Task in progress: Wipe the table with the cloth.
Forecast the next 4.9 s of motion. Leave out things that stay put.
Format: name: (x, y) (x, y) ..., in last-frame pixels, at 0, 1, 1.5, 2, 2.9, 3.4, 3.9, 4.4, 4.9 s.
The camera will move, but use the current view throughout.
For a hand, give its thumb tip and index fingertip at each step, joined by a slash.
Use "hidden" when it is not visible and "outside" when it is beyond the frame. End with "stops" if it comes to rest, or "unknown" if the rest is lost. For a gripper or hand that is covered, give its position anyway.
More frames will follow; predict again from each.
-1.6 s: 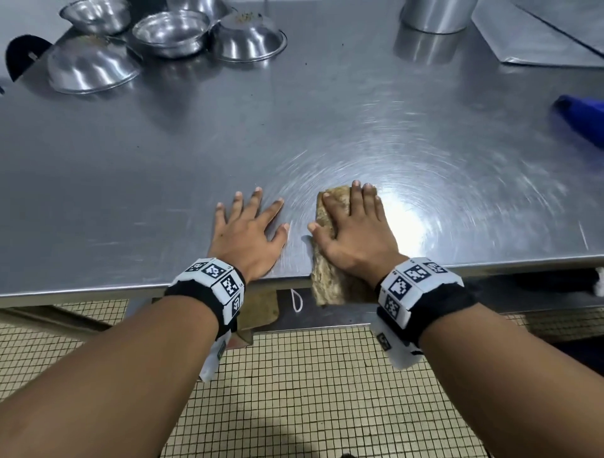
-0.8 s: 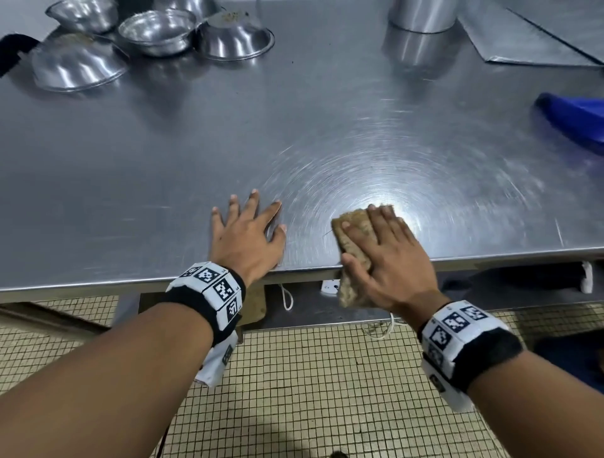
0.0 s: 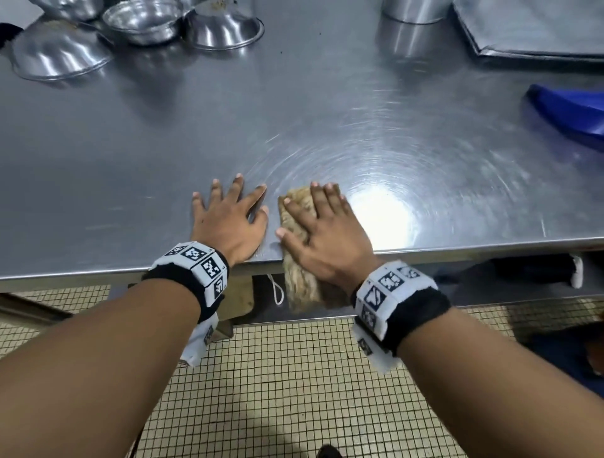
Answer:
brown cloth: (307, 247) (377, 214) (334, 247) (398, 244) (428, 218) (374, 210) (442, 219) (490, 198) (423, 197)
left hand: (264, 206)/(262, 182) (267, 200)/(264, 178) (266, 201)/(262, 179) (266, 201)/(262, 179) (318, 190)/(307, 165) (320, 189)/(310, 164) (329, 191)/(316, 167) (356, 182)/(337, 160) (356, 181)/(336, 159)
right hand: (284, 233)/(291, 198) (356, 187)/(366, 164) (323, 289)/(321, 215) (395, 269)/(380, 210) (400, 191)/(417, 170) (337, 191)/(348, 166) (412, 222)/(414, 186) (463, 166)/(472, 148) (391, 178)/(396, 153)

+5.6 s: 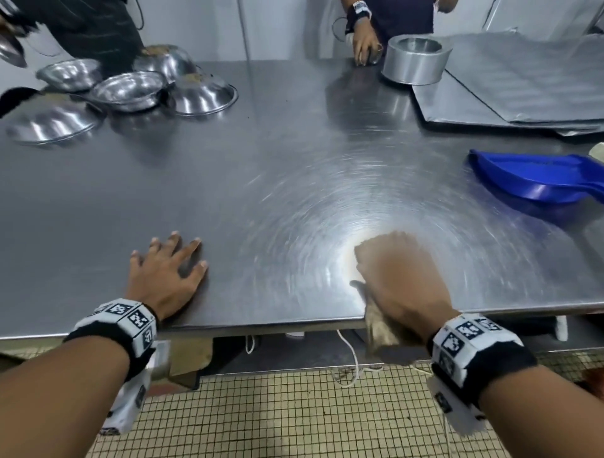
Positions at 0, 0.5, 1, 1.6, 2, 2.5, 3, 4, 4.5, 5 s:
brown cloth: (391, 297) (306, 274) (267, 309) (252, 260) (160, 279) (155, 300) (197, 251) (98, 276) (187, 223) (188, 189)
left hand: (204, 263)/(196, 240) (195, 262)/(187, 237) (149, 272)/(153, 246) (58, 273)/(64, 247) (61, 272)/(65, 247) (38, 263)/(55, 237) (53, 254)/(60, 227) (41, 244)/(58, 223) (57, 214)/(65, 195) (53, 207)/(68, 190)
right hand: (360, 265)/(374, 234) (274, 245)/(302, 221) (238, 293)/(263, 257) (217, 234)/(253, 212) (125, 266)/(159, 233) (128, 281)/(160, 245) (172, 221)/(206, 204) (72, 271)/(82, 236) (168, 202)/(192, 182) (163, 169)/(187, 155)

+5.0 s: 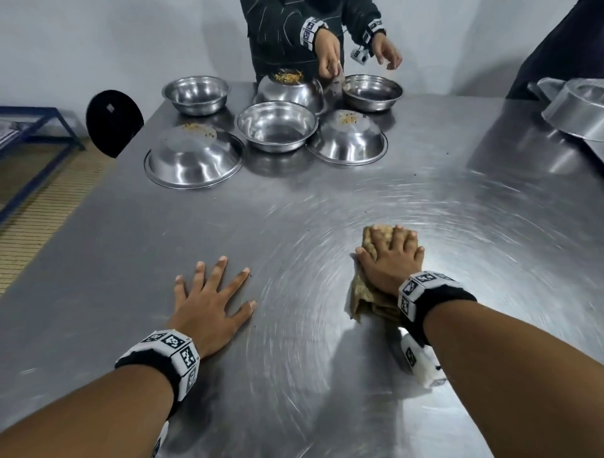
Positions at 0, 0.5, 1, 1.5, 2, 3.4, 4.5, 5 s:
brown cloth: (380, 276) (328, 351) (421, 302) (385, 235) (308, 248) (267, 285) (294, 353) (244, 359)
left hand: (251, 303)/(245, 266) (250, 303)/(245, 268) (224, 291)/(215, 259) (221, 286)/(215, 256) (221, 285)/(215, 255) (186, 324)/(185, 285) (182, 336)/(182, 304) (182, 335)/(184, 304)
right hand: (354, 249)/(372, 228) (297, 344)/(289, 301) (397, 275)/(400, 247) (370, 212)/(376, 198) (286, 234)/(281, 215) (240, 268)/(238, 244) (269, 328)/(270, 293) (212, 345)/(214, 307)

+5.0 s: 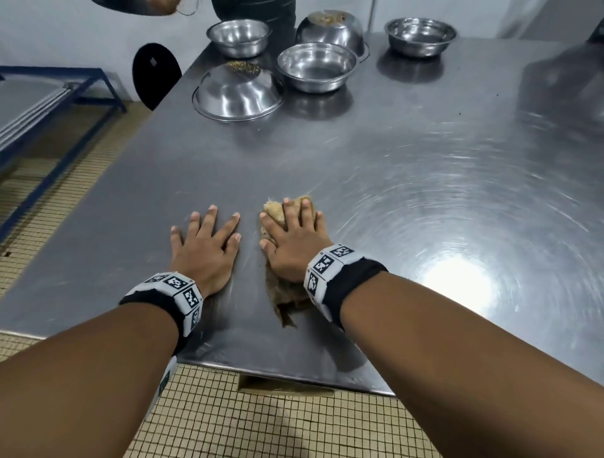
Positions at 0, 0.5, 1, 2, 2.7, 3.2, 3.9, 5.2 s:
brown cloth: (288, 260) (319, 354) (399, 313) (456, 376) (458, 330) outside (602, 323) outside
left hand: (235, 234)/(235, 211) (239, 238)/(236, 217) (319, 278)/(311, 244) (318, 278)/(310, 246) (363, 282)/(356, 252) (507, 308)/(485, 270) (510, 310)/(489, 269) (559, 313)/(514, 273)
right hand: (261, 243)/(261, 214) (295, 338)/(284, 297) (380, 279)/(381, 246) (434, 350)/(427, 304) (439, 303)/(440, 265) (591, 369)/(578, 318) (586, 292)/(585, 258) outside

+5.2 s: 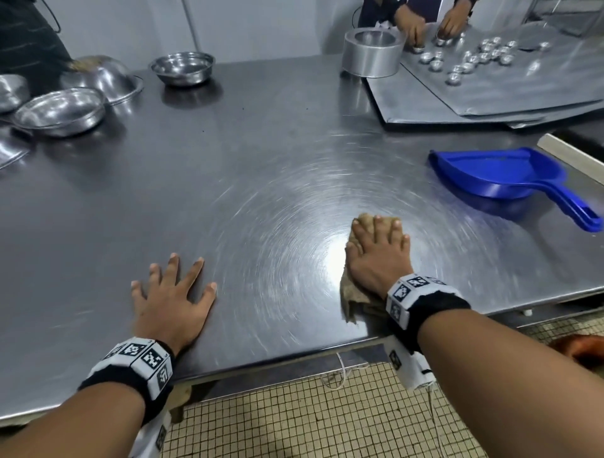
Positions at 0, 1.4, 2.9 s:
brown cloth: (370, 268) (429, 252) (473, 259)
left hand: (212, 286)/(199, 261) (363, 270)/(346, 244) (458, 243)/(437, 219)
right hand: (346, 245)/(352, 219) (408, 232)/(406, 207) (482, 236)/(466, 213)

